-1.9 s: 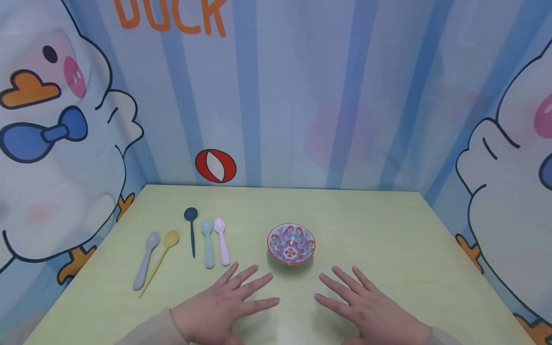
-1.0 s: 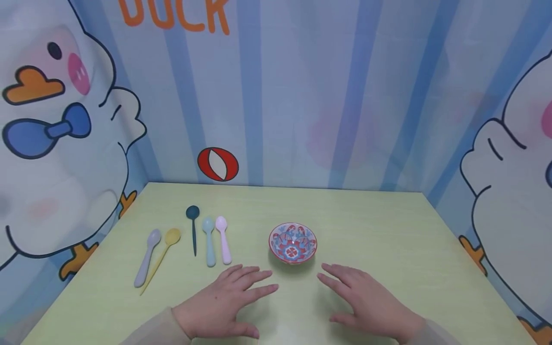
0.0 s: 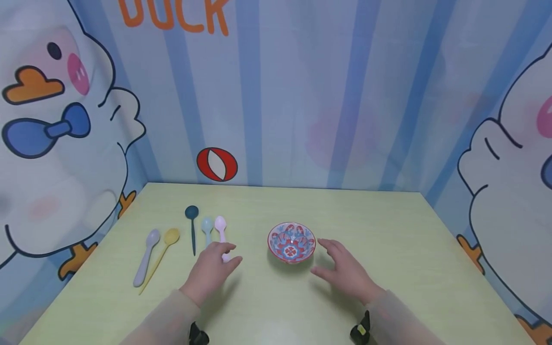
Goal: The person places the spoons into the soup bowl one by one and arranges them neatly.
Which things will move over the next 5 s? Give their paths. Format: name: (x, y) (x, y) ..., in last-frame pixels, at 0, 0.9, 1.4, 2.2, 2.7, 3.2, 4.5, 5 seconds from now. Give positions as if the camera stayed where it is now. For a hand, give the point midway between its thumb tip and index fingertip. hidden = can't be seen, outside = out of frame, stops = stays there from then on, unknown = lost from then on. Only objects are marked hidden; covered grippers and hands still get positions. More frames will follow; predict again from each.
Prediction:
left hand: (241, 247) (225, 237) (229, 245) (228, 247) (228, 248) (229, 248) (226, 242) (224, 231)
right hand: (311, 248) (304, 240) (304, 239) (304, 239) (303, 238) (301, 240) (299, 243) unknown

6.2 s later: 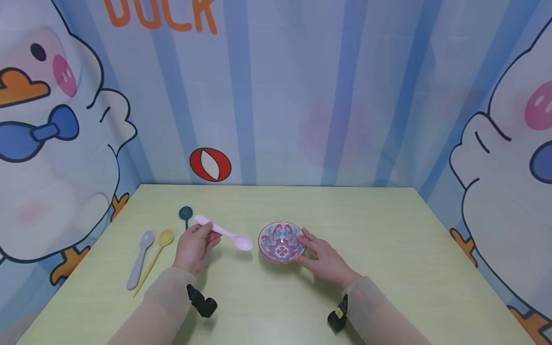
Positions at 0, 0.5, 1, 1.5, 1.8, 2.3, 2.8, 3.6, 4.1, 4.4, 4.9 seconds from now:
pink plastic spoon: (224, 232) (236, 222) (253, 213) (270, 217) (276, 222) (280, 225) (282, 229) stops
left hand: (217, 219) (228, 207) (245, 196) (266, 197) (274, 201) (280, 204) (282, 208) (281, 212) (274, 209) (264, 207) (252, 211)

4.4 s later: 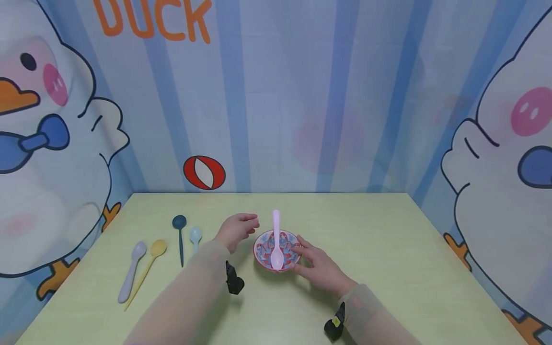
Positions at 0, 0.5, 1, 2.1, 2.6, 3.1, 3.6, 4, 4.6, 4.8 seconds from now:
light blue plastic spoon: (196, 248) (196, 248) (196, 248) (196, 248) (192, 261) (195, 260) (199, 259) (201, 259) (209, 255) (209, 255)
left hand: (259, 214) (247, 218) (231, 227) (209, 247) (200, 254) (203, 258) (205, 259) (207, 262) (207, 259) (206, 256)

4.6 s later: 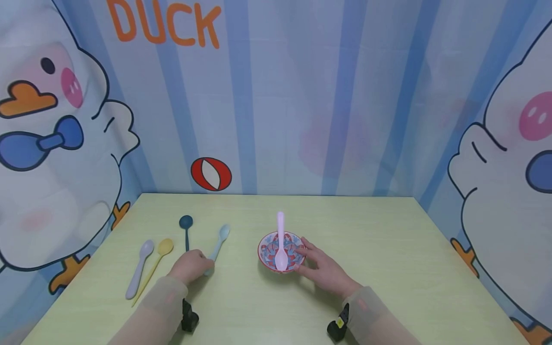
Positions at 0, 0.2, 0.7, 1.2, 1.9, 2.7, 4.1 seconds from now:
light blue plastic spoon: (216, 249) (216, 249) (213, 246) (211, 243) (209, 240) (212, 241) (228, 226)
left hand: (212, 259) (212, 256) (209, 251) (206, 246) (201, 234) (202, 228) (221, 208)

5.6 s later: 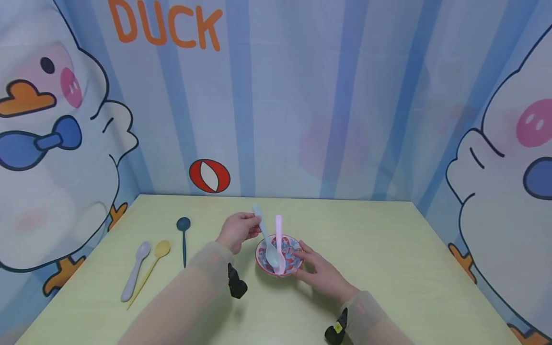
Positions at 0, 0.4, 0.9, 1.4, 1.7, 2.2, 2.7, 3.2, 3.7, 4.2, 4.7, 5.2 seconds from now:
light blue plastic spoon: (266, 236) (270, 241) (273, 244) stops
left hand: (261, 214) (265, 218) (267, 221) (269, 224) (270, 225) (270, 228) (259, 226) (241, 229) (215, 234) (200, 245) (197, 255) (193, 258)

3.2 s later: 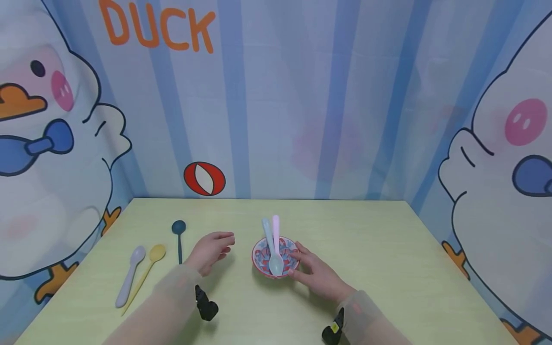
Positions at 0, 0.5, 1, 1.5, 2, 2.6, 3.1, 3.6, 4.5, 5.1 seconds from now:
dark teal long-handled spoon: (179, 245) (179, 245) (179, 245) (179, 245) (180, 245) (180, 246) (183, 245) (193, 245) (200, 246) (203, 247)
left hand: (237, 231) (210, 236) (195, 248) (193, 257) (189, 261) (185, 258) (184, 262) (186, 262) (187, 261) (192, 256)

